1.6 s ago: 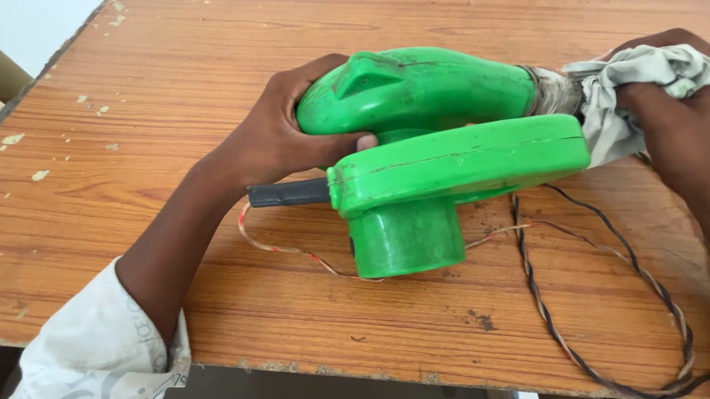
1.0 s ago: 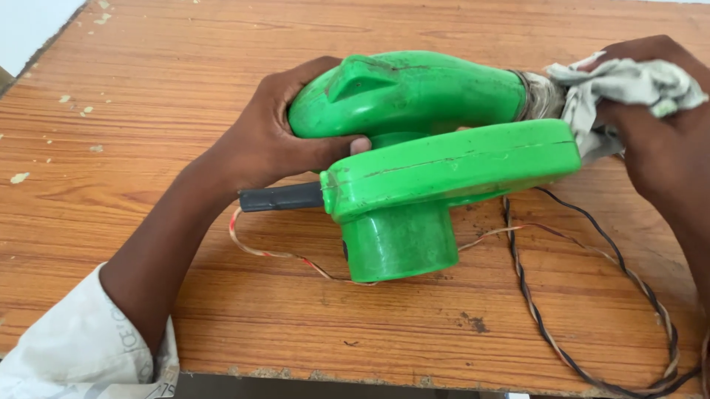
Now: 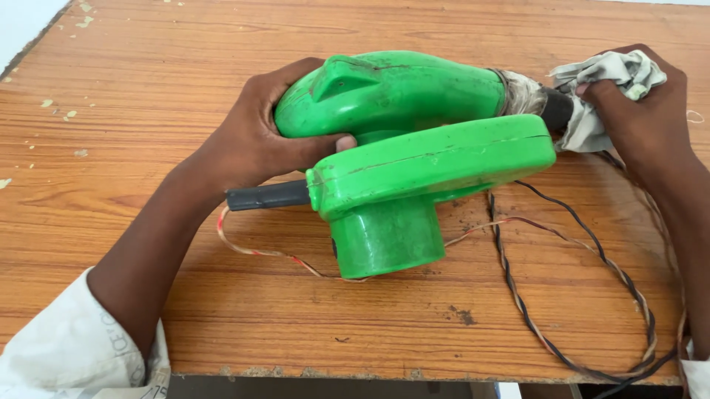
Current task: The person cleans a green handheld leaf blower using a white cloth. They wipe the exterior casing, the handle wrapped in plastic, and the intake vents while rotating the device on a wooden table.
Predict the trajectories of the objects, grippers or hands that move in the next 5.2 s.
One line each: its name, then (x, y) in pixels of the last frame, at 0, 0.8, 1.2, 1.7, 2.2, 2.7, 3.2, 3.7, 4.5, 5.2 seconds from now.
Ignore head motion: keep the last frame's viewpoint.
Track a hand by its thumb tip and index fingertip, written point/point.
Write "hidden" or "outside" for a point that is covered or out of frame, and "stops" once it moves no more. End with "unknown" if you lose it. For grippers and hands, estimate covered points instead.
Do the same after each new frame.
green handheld leaf blower: (392, 155) (389, 155) (392, 156) (393, 158) (391, 157) (406, 135) (411, 122) (409, 119) (407, 121) (398, 115)
white cloth: (605, 89) (594, 87) (605, 90) (595, 89) (604, 91) (618, 78) (550, 116) (568, 94) (578, 94) (577, 96)
left hand: (354, 149)/(359, 89) (348, 148)/(353, 91) (350, 148)/(357, 89) (355, 149)/(360, 90) (353, 147)/(356, 95) (340, 105)/(345, 97) (336, 93)/(363, 121) (337, 101)/(350, 141) (337, 103)/(346, 146) (332, 102)/(342, 144)
right hand: (584, 86)/(591, 76) (573, 87)/(578, 74) (593, 86)/(586, 78) (556, 95)/(566, 72) (579, 94)/(581, 77) (593, 75)/(618, 54) (499, 128)/(520, 78) (546, 94)/(565, 69) (557, 94)/(585, 72) (564, 96)/(578, 76)

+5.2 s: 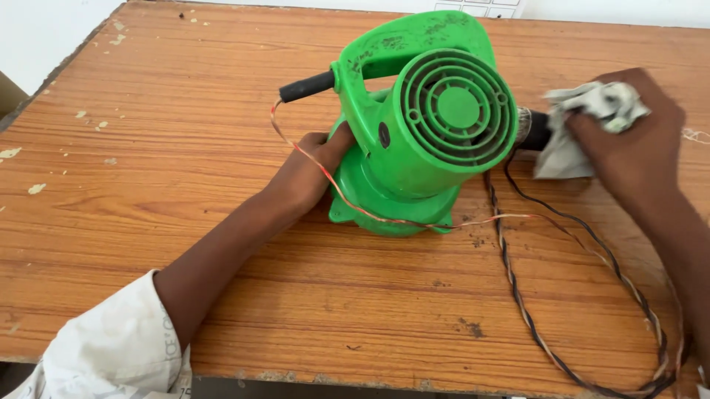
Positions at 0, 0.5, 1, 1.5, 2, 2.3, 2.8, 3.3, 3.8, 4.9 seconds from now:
green handheld leaf blower: (413, 133) (416, 135) (414, 131) (414, 131) (424, 127) (425, 130) (430, 131) (420, 131) stops
white cloth: (585, 119) (507, 203) (504, 210) (498, 212) (503, 230) (492, 234) (495, 240) (489, 219) (502, 194) (487, 233)
left hand: (352, 120)/(359, 159) (358, 121)/(363, 142) (356, 121)/(364, 139) (355, 119)/(365, 138) (356, 116)/(362, 138) (355, 116)/(361, 139) (359, 117)/(364, 141) (356, 118)/(359, 140) (354, 114)/(356, 146) (348, 113)/(346, 183)
right hand: (572, 117)/(585, 99) (472, 213)/(491, 172) (474, 222)/(481, 182) (476, 232)/(488, 195) (494, 264)/(491, 220) (486, 255)/(487, 212) (457, 246)/(458, 216) (459, 205)/(478, 185) (470, 194)/(481, 151) (468, 210)/(480, 202)

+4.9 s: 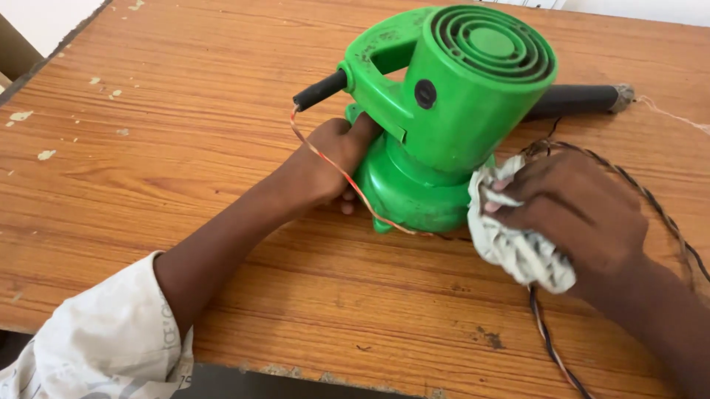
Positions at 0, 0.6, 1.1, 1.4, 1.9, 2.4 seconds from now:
green handheld leaf blower: (446, 125) (444, 127) (443, 125) (443, 124) (450, 126) (464, 128)
white cloth: (513, 235) (493, 245) (479, 249) (529, 194) (475, 249) (462, 252)
left hand: (374, 100)/(364, 173) (374, 109)/(361, 181) (374, 107)/(361, 177) (375, 108)/(361, 182) (378, 107)/(362, 185) (391, 114)/(374, 179)
right hand: (493, 210)/(509, 202) (482, 233)/(487, 213) (472, 250)/(467, 221) (499, 201)/(519, 178) (465, 242)/(457, 231) (458, 247)/(440, 226)

